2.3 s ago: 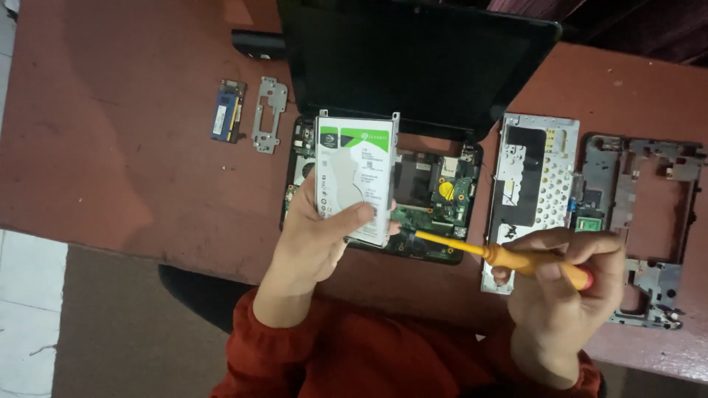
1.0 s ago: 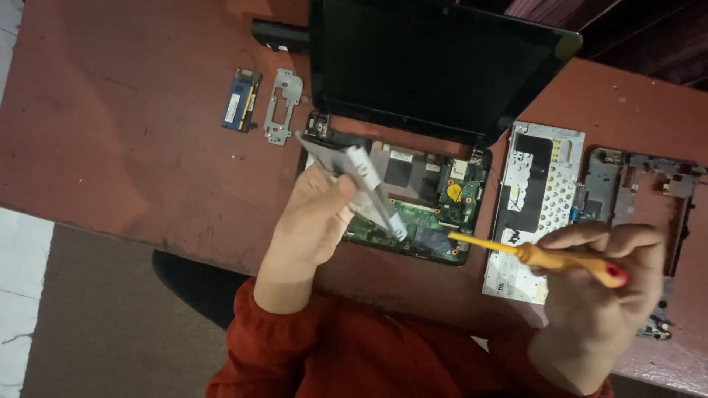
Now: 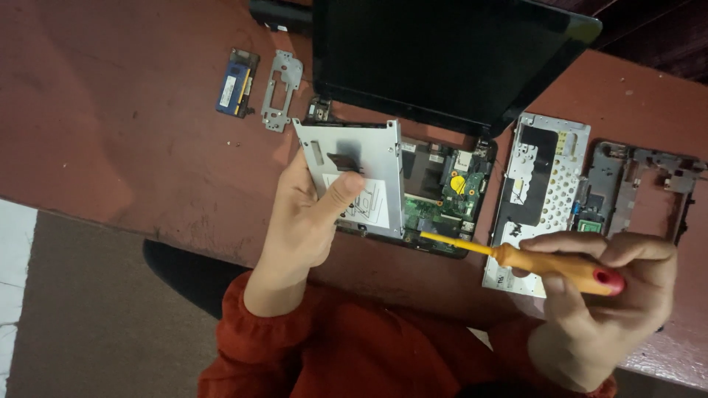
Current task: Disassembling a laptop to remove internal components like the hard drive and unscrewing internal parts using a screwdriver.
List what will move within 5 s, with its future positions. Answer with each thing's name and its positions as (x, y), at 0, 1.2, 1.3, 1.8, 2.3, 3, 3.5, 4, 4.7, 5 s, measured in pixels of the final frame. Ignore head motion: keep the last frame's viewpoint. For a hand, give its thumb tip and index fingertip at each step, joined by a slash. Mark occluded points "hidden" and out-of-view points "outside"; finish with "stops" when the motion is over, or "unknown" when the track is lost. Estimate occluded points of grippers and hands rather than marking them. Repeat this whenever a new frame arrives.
hard drive in metal caddy: (354, 177) (344, 163) (345, 161) (357, 152) (357, 154) (384, 113) (369, 110) (373, 110) stops
yellow screwdriver with red cap: (518, 259) (497, 220) (499, 211) (503, 206) (501, 208) (495, 171) (480, 173) (483, 176) (487, 173) (489, 174)
left hand: (357, 179)/(358, 147) (349, 165)/(346, 138) (350, 163)/(346, 136) (362, 155)/(358, 127) (365, 157)/(359, 133) (397, 109)/(393, 95) (385, 102)/(381, 89) (392, 104)/(384, 86) (394, 109)/(387, 89) (394, 111)/(386, 95)
right hand: (550, 270)/(599, 256) (560, 220)/(552, 196) (542, 232)/(556, 199) (589, 205)/(553, 179) (566, 205)/(553, 181) (544, 182)/(549, 144) (549, 166)/(517, 150) (532, 177)/(530, 145) (518, 183)/(547, 149) (524, 184)/(554, 159)

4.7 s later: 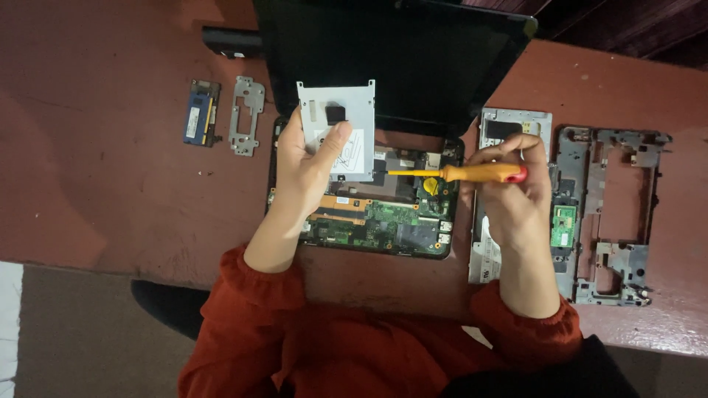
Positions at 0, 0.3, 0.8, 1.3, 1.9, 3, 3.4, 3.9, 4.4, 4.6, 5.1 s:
hard drive in metal caddy: (337, 132) (335, 130) (331, 151) (336, 168) (298, 167) (322, 165) (348, 162) (366, 167) (384, 158) stops
yellow screwdriver with red cap: (456, 174) (458, 174) (483, 170) (469, 175) (410, 176) (486, 148) (491, 165) (497, 181) (498, 185) (495, 182) (493, 183)
left hand: (351, 126)/(344, 106) (351, 128)/(343, 112) (331, 156)/(310, 135) (354, 185)/(337, 146) (228, 182)/(242, 181) (342, 184)/(305, 141) (361, 185)/(334, 141) (365, 151)/(387, 134) (402, 173)/(360, 97) (400, 170)/(352, 97) (403, 170)/(351, 98)
right hand: (486, 181)/(509, 144) (492, 180)/(517, 153) (516, 178)/(540, 151) (505, 181)/(517, 153) (444, 178)/(445, 142) (519, 158)/(522, 142) (526, 175)/(533, 161) (543, 191)/(549, 173) (541, 199)/(558, 187) (530, 199)/(552, 192) (528, 198)/(549, 191)

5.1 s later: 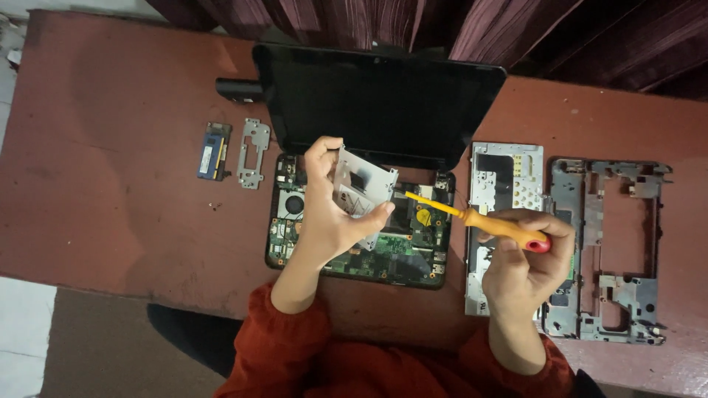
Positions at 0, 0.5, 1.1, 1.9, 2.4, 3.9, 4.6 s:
hard drive in metal caddy: (365, 192) (360, 191) (355, 189) (349, 192) stops
yellow screwdriver with red cap: (475, 218) (466, 216) (453, 213) (439, 206) (436, 202) (441, 202) (444, 195)
left hand: (386, 206)/(337, 142) (384, 205)/(334, 141) (379, 204)/(332, 148) (377, 208)/(330, 154) stops
right hand: (508, 233)/(529, 227) (503, 231)/(523, 225) (480, 228)/(486, 217) (508, 202)/(486, 184) (509, 205)/(484, 189) (494, 218)/(499, 186) (512, 213)/(511, 194)

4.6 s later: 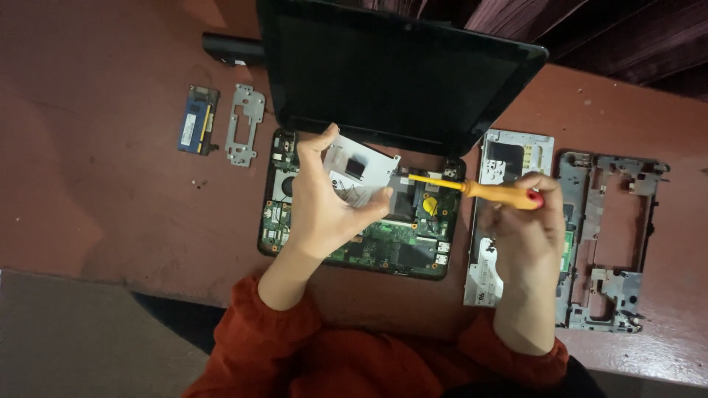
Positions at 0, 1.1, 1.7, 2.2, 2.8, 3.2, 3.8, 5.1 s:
hard drive in metal caddy: (358, 175) (349, 174) (364, 182) (391, 197) (399, 209) (397, 204) (394, 215) (384, 218)
yellow screwdriver with red cap: (472, 189) (517, 197) (473, 248) (457, 220) stops
left hand: (387, 195)/(336, 134) (381, 189)/(327, 136) (393, 194)/(348, 141) (417, 217)/(378, 157) (421, 230)/(388, 167) (421, 228)/(390, 160) (377, 181)/(434, 190) (406, 224)/(415, 219)
right hand: (528, 207)/(525, 187) (556, 195)/(588, 189) (465, 231)/(475, 212) (469, 206)/(470, 198) (439, 216)/(441, 214) (453, 214)/(453, 216) (483, 214)/(481, 213) (420, 222)/(420, 227)

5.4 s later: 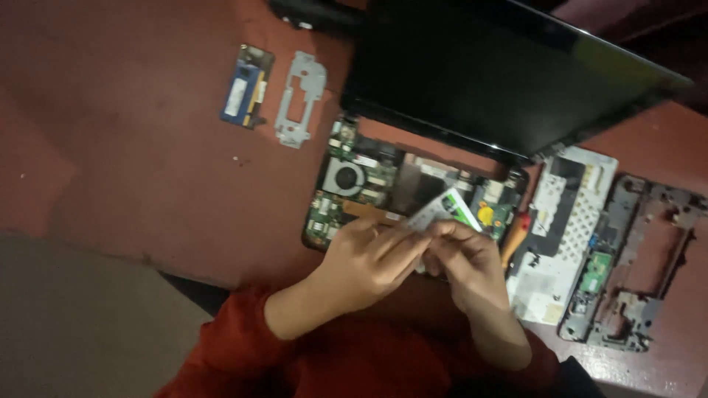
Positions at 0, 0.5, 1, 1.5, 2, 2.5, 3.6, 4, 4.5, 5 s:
hard drive in metal caddy: (440, 219) (440, 219) (440, 219) (436, 237) (432, 256) (412, 228) (370, 194) (373, 194) (376, 198) (384, 216)
left hand: (423, 237)/(428, 239) (237, 197)/(237, 193) (223, 182)/(222, 173) (358, 251)/(353, 229) (420, 289)/(408, 267) (277, 214)/(247, 191) (252, 162)/(262, 157) (236, 147)/(246, 152) (319, 174)/(334, 185) (332, 181)/(342, 199)
right hand: (432, 240)/(427, 245) (483, 200)/(495, 182) (441, 237)/(480, 181) (439, 245)/(466, 215) (449, 251)/(455, 235) (427, 224)/(429, 212) (381, 188)/(392, 184) (382, 186)/(393, 184) (383, 194)/(389, 189) (409, 217)/(396, 205)

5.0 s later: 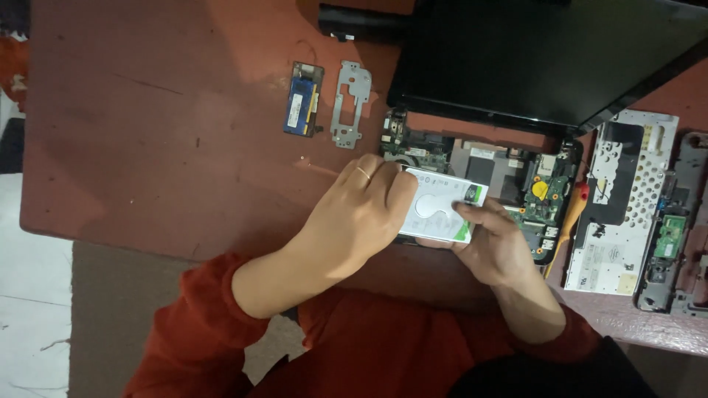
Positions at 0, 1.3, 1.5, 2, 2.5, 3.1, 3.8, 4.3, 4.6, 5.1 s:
hard drive in metal caddy: (434, 205) (448, 175) (449, 168) (441, 173) (449, 182) (442, 204) (377, 218) (309, 223) (310, 217) (308, 214)
left hand: (387, 175)/(399, 191) (272, 167)/(268, 166) (304, 182)/(285, 162) (307, 166)/(302, 166) (400, 170)/(399, 176) (405, 198)/(399, 172) (356, 229)/(353, 218) (285, 218)/(287, 222) (283, 213)/(278, 200) (331, 231)/(266, 206)
right hand: (459, 202)/(444, 193) (477, 189)/(462, 161) (477, 185)/(464, 160) (470, 184)/(457, 160) (473, 194)/(458, 168) (474, 217)/(453, 192) (396, 257)/(381, 224) (434, 261)/(420, 231) (434, 272)/(414, 256) (435, 261)/(416, 253)

